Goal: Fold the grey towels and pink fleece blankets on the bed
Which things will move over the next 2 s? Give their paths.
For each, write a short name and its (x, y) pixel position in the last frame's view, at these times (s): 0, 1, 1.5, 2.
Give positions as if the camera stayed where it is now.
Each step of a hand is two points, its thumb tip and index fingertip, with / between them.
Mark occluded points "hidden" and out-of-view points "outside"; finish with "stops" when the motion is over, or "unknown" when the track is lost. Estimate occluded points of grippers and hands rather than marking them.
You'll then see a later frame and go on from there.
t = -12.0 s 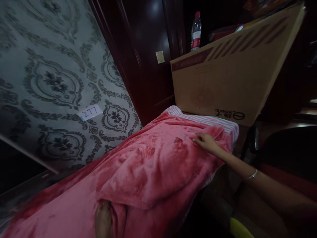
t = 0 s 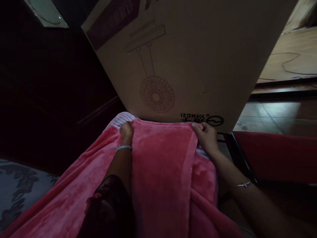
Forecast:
pink fleece blanket: (161, 188) (153, 204) outside outside
left hand: (130, 123)/(131, 124) (122, 145)/(122, 140) outside outside

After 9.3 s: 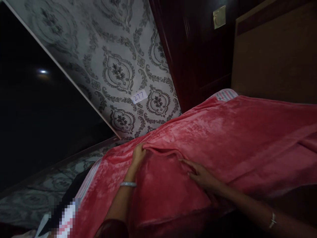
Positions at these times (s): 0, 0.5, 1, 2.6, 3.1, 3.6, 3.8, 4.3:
pink fleece blanket: (203, 165) (210, 156) (213, 162) (179, 168) (180, 167) (155, 172) (152, 184) (164, 182)
left hand: (145, 150)/(149, 146) (167, 131)/(166, 133) (168, 132)/(168, 134) (149, 211)/(145, 197) unknown
right hand: (187, 174)/(177, 160) (196, 186)/(188, 165) (205, 182)/(193, 165) (154, 148)/(149, 142) (154, 148)/(152, 144) (131, 130)/(134, 128) (124, 149)/(123, 144) (142, 152)/(143, 148)

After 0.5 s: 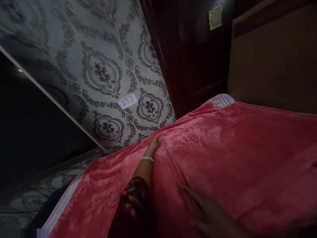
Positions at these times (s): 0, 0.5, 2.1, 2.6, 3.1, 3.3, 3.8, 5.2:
pink fleece blanket: (208, 175) (212, 182) (172, 190) (174, 184) (138, 206) (137, 216) (154, 209) (163, 204)
left hand: (160, 141)/(159, 143) (161, 141)/(162, 143) outside/(130, 231) unknown
right hand: (193, 220)/(183, 187) (203, 213)/(189, 187) (144, 161)/(140, 153) (145, 160)/(143, 154) (116, 142)/(120, 139) (108, 164)/(107, 157) (130, 166)/(132, 161) (133, 169)/(131, 162)

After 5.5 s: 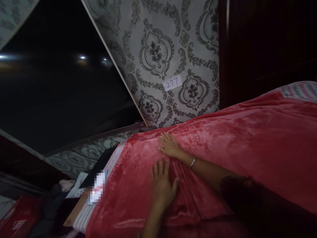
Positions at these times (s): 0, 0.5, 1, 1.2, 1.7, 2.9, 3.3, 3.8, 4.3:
pink fleece blanket: (196, 175) (195, 177) (208, 167) (214, 157) (223, 156) (226, 159) (225, 155) (218, 152) (222, 156)
left hand: (174, 179)/(169, 164) (182, 185)/(175, 168) (174, 176)/(173, 164) (174, 176)/(171, 164) (200, 178)/(198, 166) (189, 138)/(190, 138) (184, 129)/(182, 133) (181, 126)/(181, 128) (182, 129)/(183, 131)
right hand: (160, 149)/(159, 139) (164, 152)/(163, 144) (210, 145)/(204, 138) (290, 126)/(286, 121) outside outside (277, 106)/(277, 102) (273, 101)/(268, 101) (271, 104)/(270, 102)

